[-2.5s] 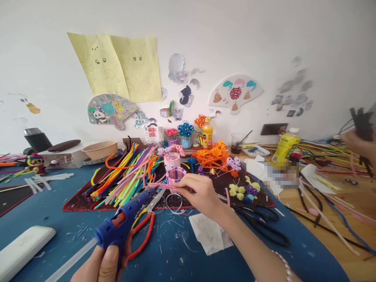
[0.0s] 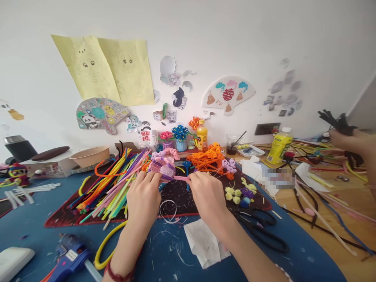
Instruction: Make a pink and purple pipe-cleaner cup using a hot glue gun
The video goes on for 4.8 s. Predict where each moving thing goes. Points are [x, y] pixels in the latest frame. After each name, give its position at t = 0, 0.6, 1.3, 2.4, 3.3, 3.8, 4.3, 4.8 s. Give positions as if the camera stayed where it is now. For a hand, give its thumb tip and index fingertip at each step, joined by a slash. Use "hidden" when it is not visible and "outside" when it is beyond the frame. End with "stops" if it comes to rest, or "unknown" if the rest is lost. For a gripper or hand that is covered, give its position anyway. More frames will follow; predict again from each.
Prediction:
pink and purple striped pipe-cleaner cup: [163, 170] [168, 172] [174, 182] [177, 195] [174, 198] [173, 198] [173, 197] [171, 201]
left hand: [152, 182]/[160, 182] [162, 187]/[169, 185] [167, 183]/[173, 184] [169, 187]/[172, 194] [169, 186]/[171, 193] [168, 187]/[172, 193] [169, 185]/[174, 189] [168, 188]/[175, 189]
right hand: [192, 180]/[191, 185] [186, 180]/[186, 185] [185, 177]/[184, 173] [175, 196]/[174, 175] [174, 201]/[171, 182] [174, 196]/[172, 182] [177, 212]/[169, 180] [171, 199]/[170, 185]

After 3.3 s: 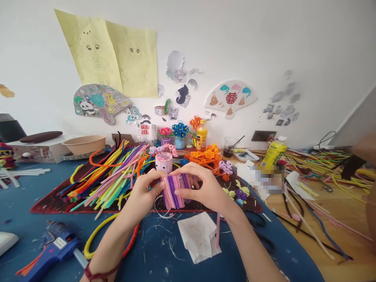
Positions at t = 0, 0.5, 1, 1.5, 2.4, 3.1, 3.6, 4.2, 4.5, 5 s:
right hand: [173, 195]/[171, 176] [173, 191]/[171, 177] [175, 207]/[169, 174] [170, 194]/[168, 179] [174, 192]/[169, 179] [175, 181]/[173, 178] [174, 190]/[173, 179] [176, 199]/[171, 174] [174, 206]/[168, 173] [172, 211]/[167, 172]

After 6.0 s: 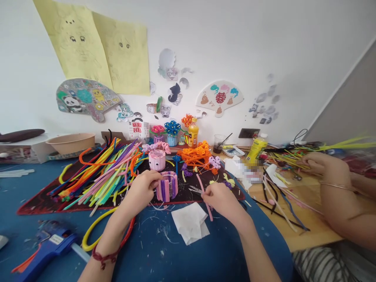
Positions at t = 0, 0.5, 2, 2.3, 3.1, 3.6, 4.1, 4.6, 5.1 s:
pink and purple striped pipe-cleaner cup: [167, 186] [165, 194] stops
short pink pipe-cleaner strip: [205, 197] [164, 163] [173, 172] [177, 174] [176, 169] [176, 169] [177, 169] [172, 168] [168, 170]
left hand: [155, 184]/[165, 186] [155, 174]/[162, 173] [174, 177]/[171, 193] [176, 181]/[172, 198] [169, 181]/[171, 172] [165, 181]/[168, 173] [161, 184]/[172, 171] [163, 177]/[165, 170] [166, 177]/[164, 168]
right hand: [204, 194]/[209, 205] [166, 173]/[168, 179] [177, 168]/[176, 171] [176, 171]/[172, 173] [180, 163]/[177, 168] [180, 162]/[178, 165] [182, 162]/[182, 167] [182, 163]/[181, 165] [179, 167]/[179, 169]

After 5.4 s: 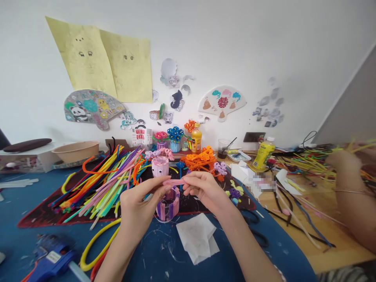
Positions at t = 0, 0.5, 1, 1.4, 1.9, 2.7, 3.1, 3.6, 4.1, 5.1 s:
short pink pipe-cleaner strip: [174, 182] [177, 186] [176, 184] [181, 186] [176, 188] [178, 190] [175, 186] stops
left hand: [168, 186]/[168, 180] [169, 189]/[171, 187] [166, 187]/[170, 189] [167, 187]/[169, 189] [171, 186]/[173, 188] [172, 190]/[176, 192] [169, 186]/[171, 187] stops
right hand: [183, 178]/[182, 182] [182, 181]/[183, 187] [184, 179]/[183, 184] [189, 172]/[184, 188] [177, 189]/[176, 195] [177, 190]/[180, 205] [176, 188]/[177, 198] [178, 186]/[176, 193] [176, 185]/[173, 194] [174, 187]/[172, 196]

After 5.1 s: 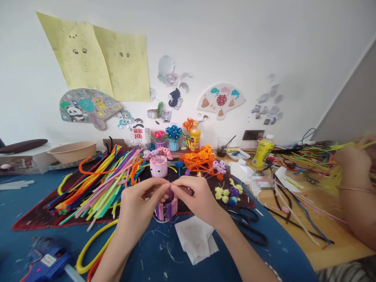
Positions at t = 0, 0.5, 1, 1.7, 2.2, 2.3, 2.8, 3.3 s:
left hand: [168, 187]/[169, 189] [173, 186]/[173, 179] [166, 185]/[166, 185] [166, 184]/[164, 190] [166, 185]/[164, 190] [166, 184]/[164, 188] [166, 184]/[166, 183] [166, 183]/[164, 182]
right hand: [172, 188]/[169, 197] [180, 178]/[180, 179] [180, 179]/[179, 181] [179, 186]/[174, 186] [179, 182]/[175, 183] [180, 181]/[175, 180] [179, 181]/[174, 181] [180, 179]/[179, 178]

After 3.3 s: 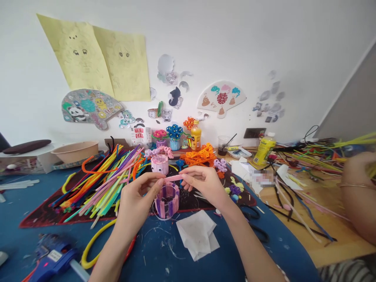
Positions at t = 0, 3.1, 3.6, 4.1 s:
blue hot glue gun: [53, 260] [119, 242] [117, 243] hidden
short pink pipe-cleaner strip: [173, 179] [154, 195] stops
left hand: [166, 181]/[165, 180] [123, 238]/[117, 275] [116, 240]/[116, 277] unknown
right hand: [181, 177]/[179, 176] [165, 198]/[171, 202] [167, 195]/[170, 200] [165, 198]/[171, 202]

